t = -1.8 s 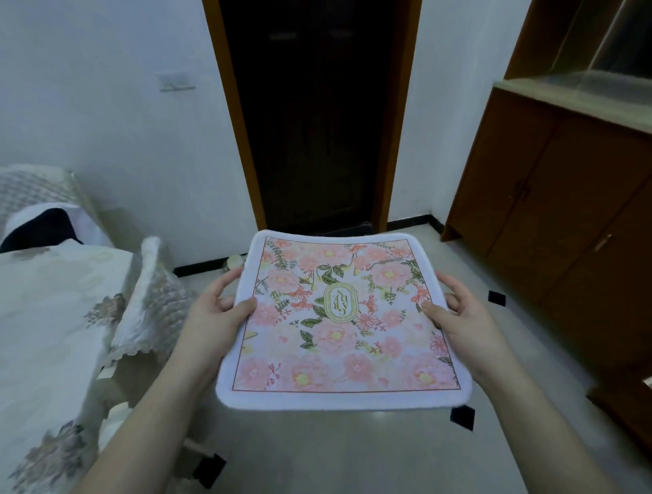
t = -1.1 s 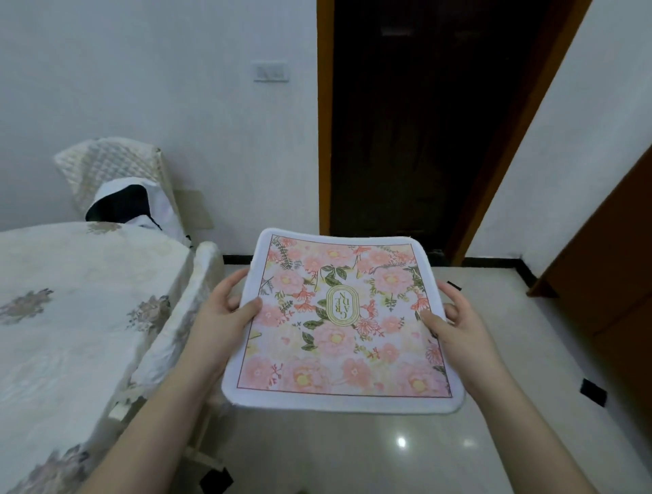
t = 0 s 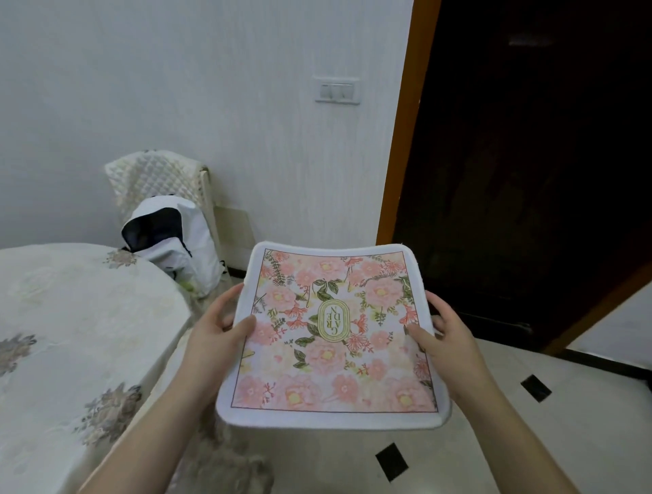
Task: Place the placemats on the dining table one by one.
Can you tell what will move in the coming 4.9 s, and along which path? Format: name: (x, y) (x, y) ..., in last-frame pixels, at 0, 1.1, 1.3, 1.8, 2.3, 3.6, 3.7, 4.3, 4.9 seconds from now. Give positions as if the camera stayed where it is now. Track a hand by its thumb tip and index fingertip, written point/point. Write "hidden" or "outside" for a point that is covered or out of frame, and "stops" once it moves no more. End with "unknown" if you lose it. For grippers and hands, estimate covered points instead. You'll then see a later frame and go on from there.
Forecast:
pink floral placemat: (334, 324) (233, 228) (230, 219) (215, 201) (156, 231) (63, 317) (60, 324) (33, 390) (16, 427)
left hand: (254, 318)/(247, 284) (176, 239)/(165, 223) (174, 231)/(162, 218) (166, 220)/(149, 212) (104, 263)/(79, 259) (4, 369)/outside outside outside outside
right hand: (407, 322)/(419, 291) (280, 211)/(281, 191) (273, 203)/(273, 185) (249, 182)/(244, 166) (189, 204)/(178, 192) (96, 283)/(73, 274) (95, 288)/(71, 281) (84, 339)/(65, 333) (76, 362)/(74, 364)

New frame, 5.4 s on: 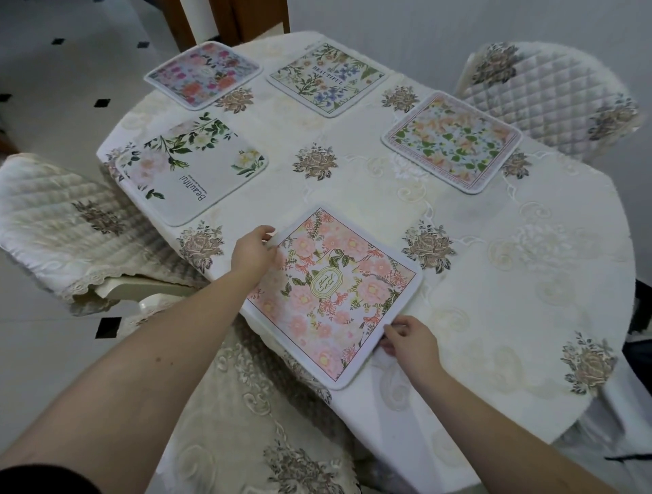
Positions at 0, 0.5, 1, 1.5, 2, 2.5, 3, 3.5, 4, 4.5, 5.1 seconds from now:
pink floral placemat: (327, 285) (328, 282) (317, 280) (312, 281) (312, 280) (314, 277) (321, 279) (336, 283) (333, 293) (329, 288) (327, 276)
left hand: (271, 247)/(273, 230) (323, 310)/(319, 286) (344, 338)/(328, 307) (424, 316)/(392, 291) (396, 372)/(365, 339) (375, 407)/(350, 375) (297, 326)/(276, 297) (281, 301)/(245, 265) (280, 305)/(245, 265) (283, 303)/(247, 265) (347, 330)/(324, 299)
right hand: (387, 326)/(389, 325) (372, 354)/(362, 334) (406, 328)/(398, 307) (437, 306)/(410, 276) (431, 300)/(413, 275) (424, 301)/(411, 279) (361, 324)/(344, 302) (277, 290)/(270, 268) (303, 242)/(305, 218) (353, 295)/(357, 267) (374, 368)/(368, 342)

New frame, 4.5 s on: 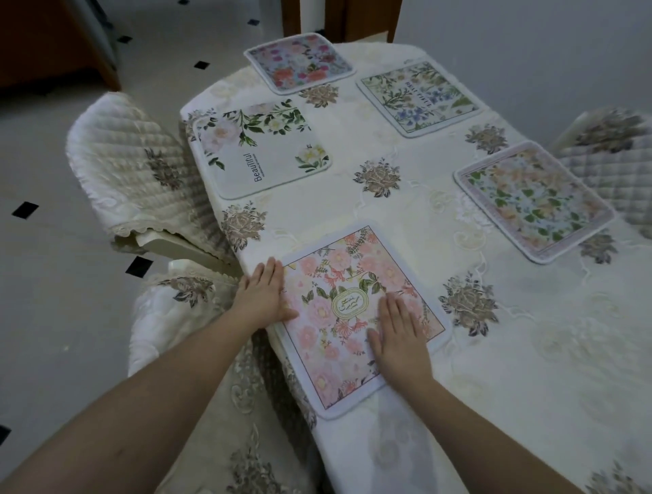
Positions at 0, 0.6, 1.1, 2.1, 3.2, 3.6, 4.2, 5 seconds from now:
pink floral placemat: (349, 306) (352, 294) (348, 285) (348, 285) (348, 285) (348, 285) hidden hidden
left hand: (301, 309)/(278, 258) (355, 360)/(342, 320) (359, 457)/(341, 409) outside outside outside outside outside
right hand: (373, 326)/(386, 298) (370, 411)/(372, 380) (396, 465)/(400, 416) outside outside outside outside outside

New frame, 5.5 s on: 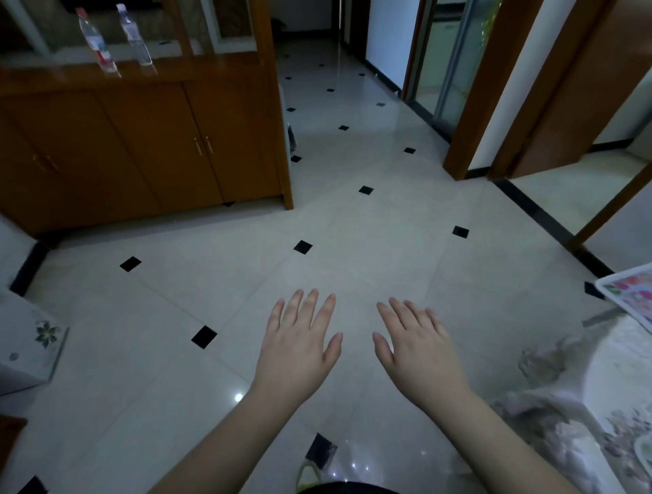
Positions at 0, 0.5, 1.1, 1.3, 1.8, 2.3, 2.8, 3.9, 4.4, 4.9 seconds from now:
left hand: (335, 332)/(324, 303) (380, 246)/(373, 237) (496, 202)/(486, 197) (513, 195)/(503, 193) (515, 153)/(507, 155) (579, 148)/(573, 153) outside outside outside outside
right hand: (379, 334)/(387, 317) (421, 271)/(432, 271) (521, 219)/(525, 225) (536, 212)/(542, 218) (534, 166)/(543, 173) (598, 160)/(607, 173) outside outside outside outside

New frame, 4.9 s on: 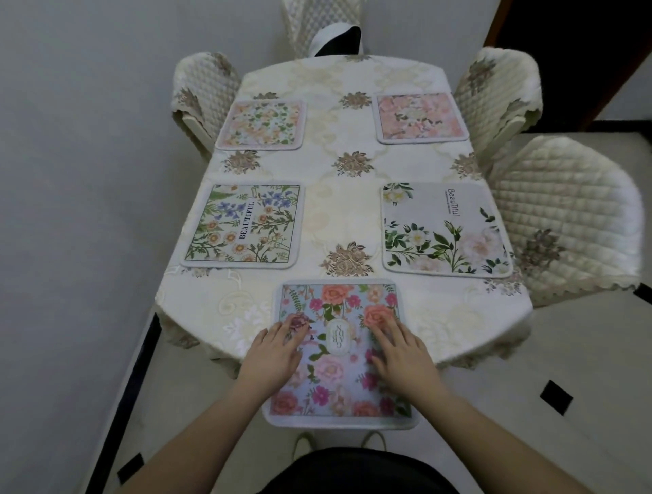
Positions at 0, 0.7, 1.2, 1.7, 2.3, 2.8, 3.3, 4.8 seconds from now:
blue placemat with pink and orange roses: (339, 341) (338, 343) (337, 342) (334, 344) (342, 335) (424, 372) outside outside
left hand: (301, 351)/(305, 328) (296, 357)/(303, 329) (284, 341)/(274, 315) (284, 341)/(271, 322) (282, 327)/(276, 303) (360, 335)/(359, 300) (623, 432)/(621, 377) outside
right hand: (371, 352)/(374, 320) (384, 356)/(395, 323) (396, 344)/(411, 320) (381, 354)/(397, 322) (402, 358)/(434, 322) (502, 432)/(546, 399) outside outside

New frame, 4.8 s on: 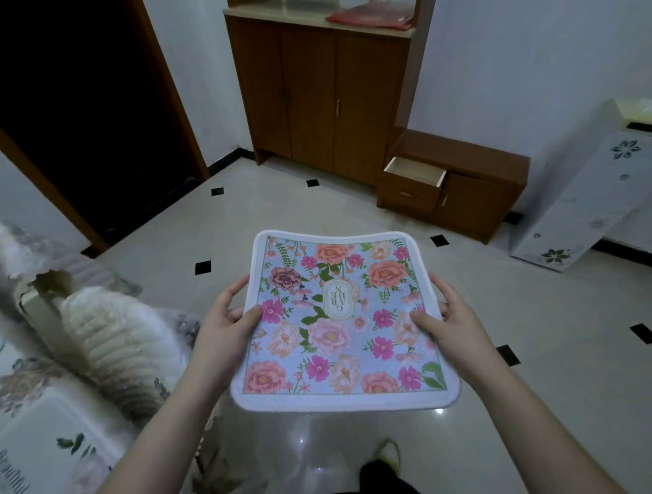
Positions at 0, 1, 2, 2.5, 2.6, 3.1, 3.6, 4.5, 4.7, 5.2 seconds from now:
blue placemat with pink and orange roses: (339, 307) (268, 183) (167, 141) (120, 137) (103, 138) (24, 135) outside outside outside outside
left hand: (267, 308)/(253, 278) (221, 193)/(204, 182) (130, 154)/(114, 150) (84, 151)/(64, 148) (67, 152)/(47, 149) outside outside outside outside outside
right hand: (412, 313)/(424, 273) (310, 175)/(310, 153) (199, 129)/(194, 114) (150, 125)/(141, 111) (134, 126)/(125, 112) (64, 124)/(52, 109) (13, 125)/(5, 115) outside outside outside

